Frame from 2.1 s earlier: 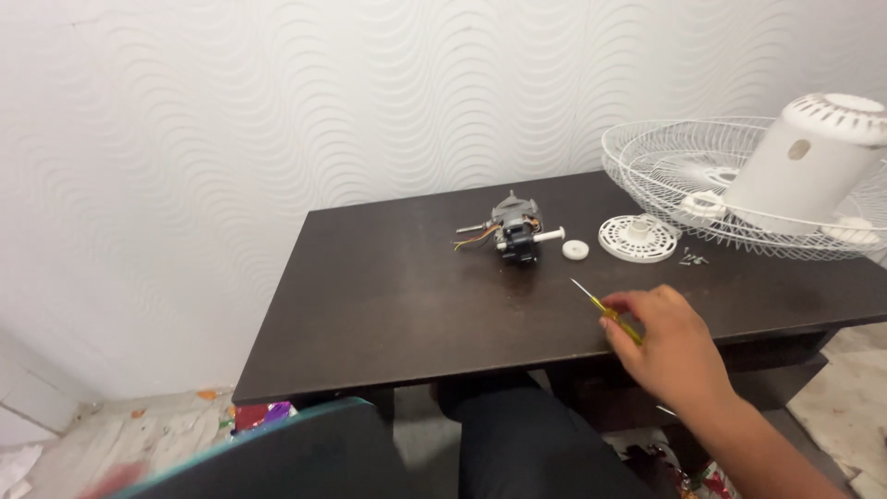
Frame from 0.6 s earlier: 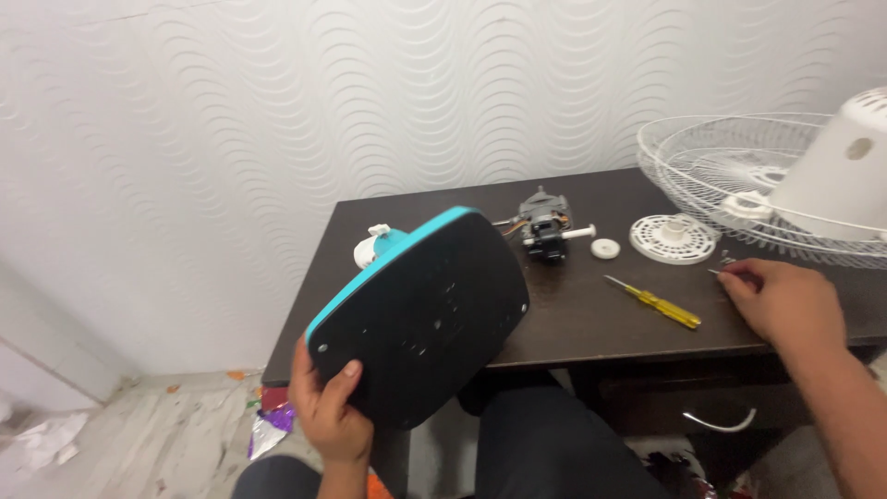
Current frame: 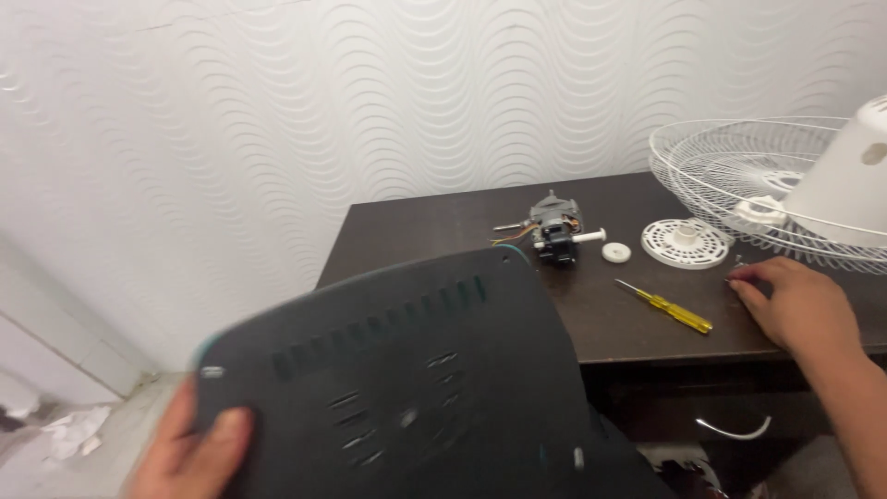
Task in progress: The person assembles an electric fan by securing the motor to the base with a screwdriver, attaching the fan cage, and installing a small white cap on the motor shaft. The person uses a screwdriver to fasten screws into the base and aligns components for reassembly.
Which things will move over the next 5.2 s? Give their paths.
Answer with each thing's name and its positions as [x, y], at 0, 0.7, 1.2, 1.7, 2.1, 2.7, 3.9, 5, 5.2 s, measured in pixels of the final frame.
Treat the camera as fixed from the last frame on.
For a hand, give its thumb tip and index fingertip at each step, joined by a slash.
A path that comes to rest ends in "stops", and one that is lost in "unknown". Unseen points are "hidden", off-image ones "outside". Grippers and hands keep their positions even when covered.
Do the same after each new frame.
black and teal fan base: [402, 402] [476, 466] [473, 462] [468, 456] [467, 444] [467, 446] [467, 440] [477, 440] [472, 445]
small metal screw: [728, 281] [741, 280] [749, 279] [624, 373] outside hidden outside hidden hidden
left hand: [238, 416]/[228, 359] [386, 410]/[391, 377] [412, 412]/[405, 372] [409, 406]/[400, 369] [409, 409]/[403, 373] [414, 409]/[407, 374] [413, 407]/[406, 374] [416, 408]/[412, 388] [411, 409]/[406, 387]
right hand: [737, 287]/[741, 279] [740, 279]/[751, 276] [757, 282]/[765, 284] [659, 357]/[664, 358] outside outside outside outside outside

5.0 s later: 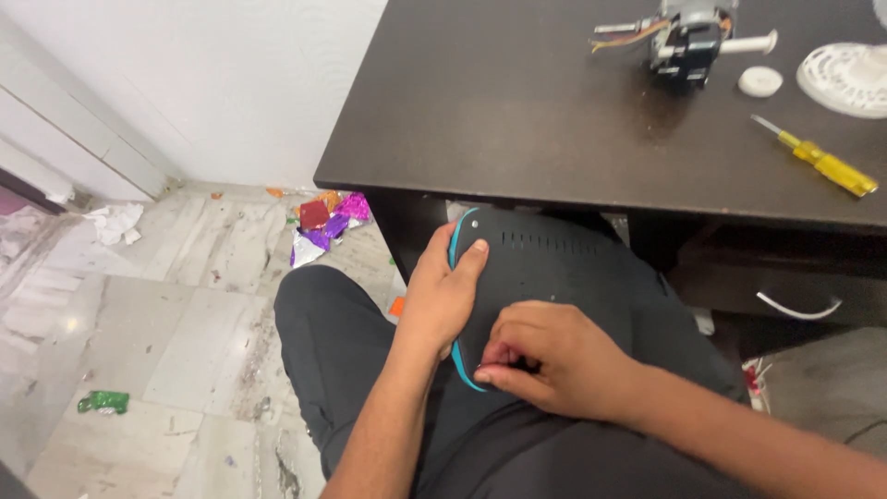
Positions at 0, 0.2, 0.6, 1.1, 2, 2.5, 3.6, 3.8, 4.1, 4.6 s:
black and teal fan base: [543, 288] [543, 293] [454, 325] [475, 231] [524, 12] [535, 6] [541, 14] stops
yellow screwdriver: [819, 158] [819, 158] [819, 158] [819, 158] [623, 114] [595, 121] [581, 150] [583, 151] [581, 145] [587, 142]
left hand: [477, 246]/[469, 226] [474, 246]/[466, 222] [368, 280]/[348, 242] unknown
right hand: [483, 380]/[495, 367] [482, 385]/[509, 372] [725, 225]/[727, 234] [880, 137]/outside [619, 122]/[624, 100] [590, 127]/[585, 110] [581, 162]/[576, 136] [578, 160]/[588, 135] [582, 153]/[588, 137] [586, 154]/[597, 138]

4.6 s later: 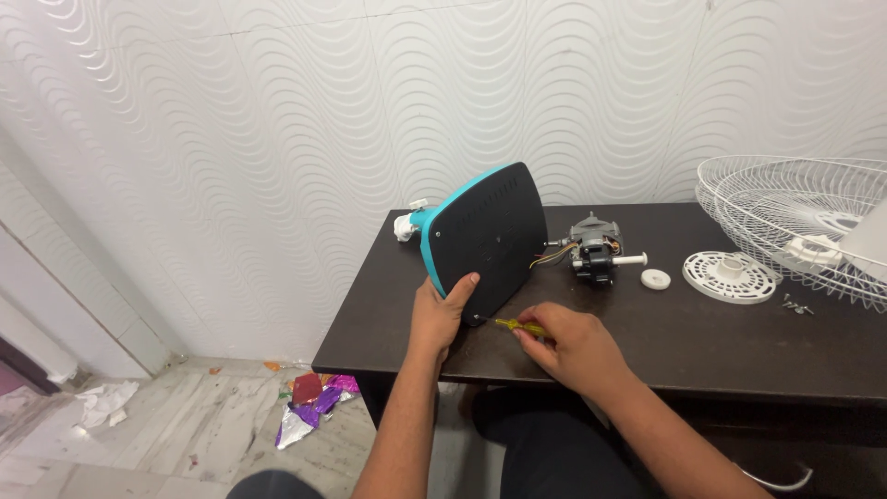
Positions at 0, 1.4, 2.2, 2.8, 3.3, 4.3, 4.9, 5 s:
black and teal fan base: [484, 240] [481, 241] [481, 243] [479, 242] [480, 246] [481, 247] [469, 249] [473, 257]
yellow screwdriver: [521, 326] [518, 325] [526, 325] [522, 327] [522, 327] [498, 325] [492, 339] [512, 329]
small metal screw: [477, 317] [476, 320] [475, 320] [474, 319] [475, 321] [471, 323] [452, 329] [452, 333]
left hand: [477, 274]/[470, 270] [474, 277]/[466, 274] [474, 277]/[467, 274] [474, 276]/[467, 275] [474, 278]/[466, 275] [472, 282]/[464, 282] [454, 287]/[452, 283] [452, 290]/[450, 288]
right hand: [519, 335]/[527, 323] [523, 326]/[531, 322] [526, 336]/[532, 318] [525, 337]/[533, 321] [521, 336]/[527, 320] [498, 325]/[502, 333] [506, 334]/[494, 340] [525, 332]/[518, 328]

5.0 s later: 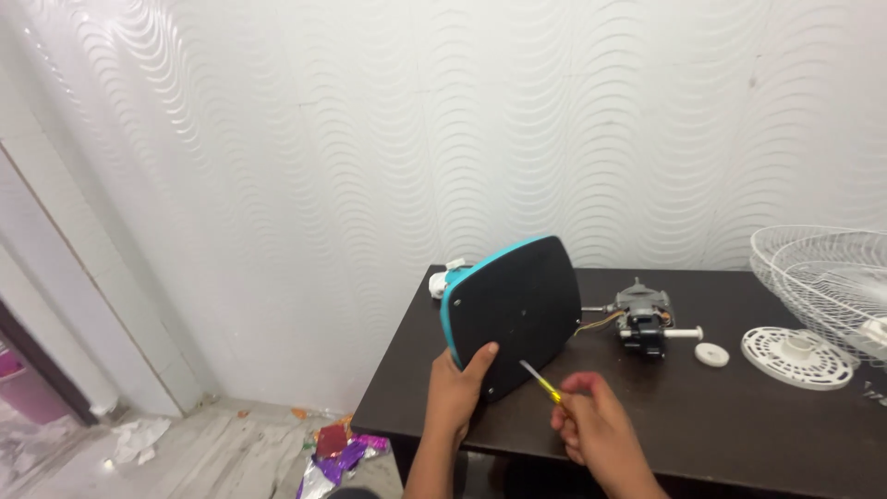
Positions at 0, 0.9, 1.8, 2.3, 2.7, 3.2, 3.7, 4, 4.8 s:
black and teal fan base: [513, 313] [491, 321] [489, 322] [484, 318] [477, 320] [480, 325] [487, 315] [503, 303] [507, 285]
yellow screwdriver: [552, 391] [730, 397] stops
small metal screw: [489, 391] [456, 392] [441, 385] [432, 375] [429, 379] hidden hidden hidden [457, 327]
left hand: [492, 346]/[488, 343] [463, 340]/[459, 335] [425, 336]/[413, 334] [410, 341]/[401, 338] [408, 344]/[402, 339] [419, 357]/[405, 345] [442, 357]/[413, 336] [458, 339]/[430, 319] [473, 327]/[441, 312]
right hand: [565, 396]/[557, 390] [872, 406]/[878, 395] [880, 407]/outside outside outside outside outside [803, 390]/[818, 378] [620, 335]/[672, 307]

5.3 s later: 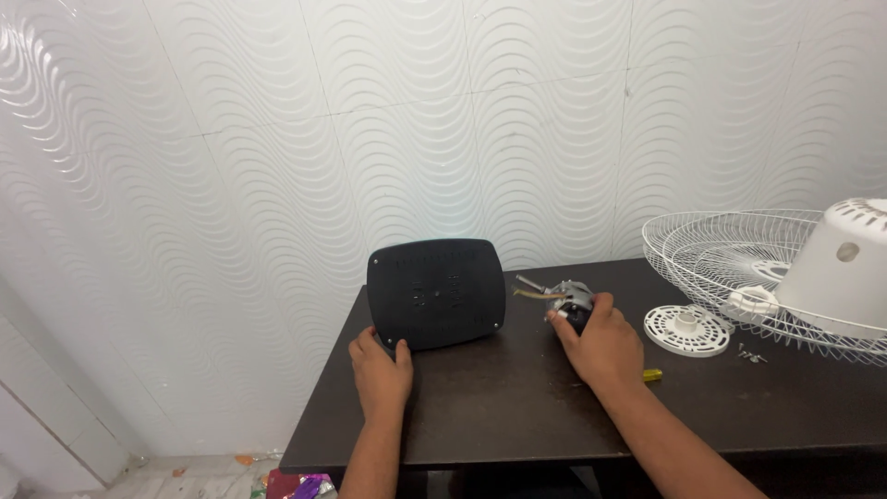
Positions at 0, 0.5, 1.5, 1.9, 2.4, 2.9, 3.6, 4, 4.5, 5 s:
fan motor with wires: [572, 305] [578, 292] [501, 395] [500, 388] [495, 391] [501, 392] [497, 389] [500, 392] [495, 393] [492, 396]
small round white cap: [618, 333] [618, 333] [618, 333] [618, 333] [618, 333] [626, 343] [642, 359] [651, 337] [564, 336] [529, 375]
left hand: [401, 343]/[368, 330] [400, 341]/[367, 329] [491, 382]/[483, 359] [481, 371]/[477, 357] [477, 367]/[478, 357] [475, 364]/[477, 357] [474, 364]/[476, 360] [478, 368]/[475, 362] stops
right hand: [552, 316]/[597, 304] [589, 289]/[635, 277] [537, 345]/[515, 340] [553, 345]/[554, 319] [661, 352]/[659, 336] [627, 355]/[624, 347] [641, 358]/[634, 325] [656, 335]/[651, 317] [563, 360]/[569, 319] [526, 398]/[524, 359]

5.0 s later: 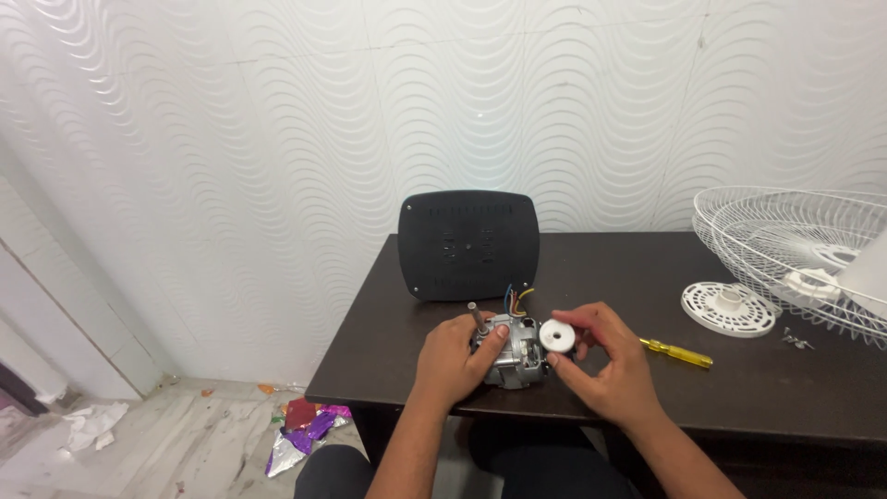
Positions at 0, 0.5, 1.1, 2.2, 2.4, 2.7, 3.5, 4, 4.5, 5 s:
right hand: [552, 357]/[554, 319] [552, 360]/[554, 323] [546, 358]/[562, 328] [553, 356]/[563, 324] [554, 356]/[564, 329] [551, 358]/[569, 337] [548, 364]/[552, 322] [551, 364]/[549, 322] [551, 362]/[551, 323] [788, 345]/[789, 335]

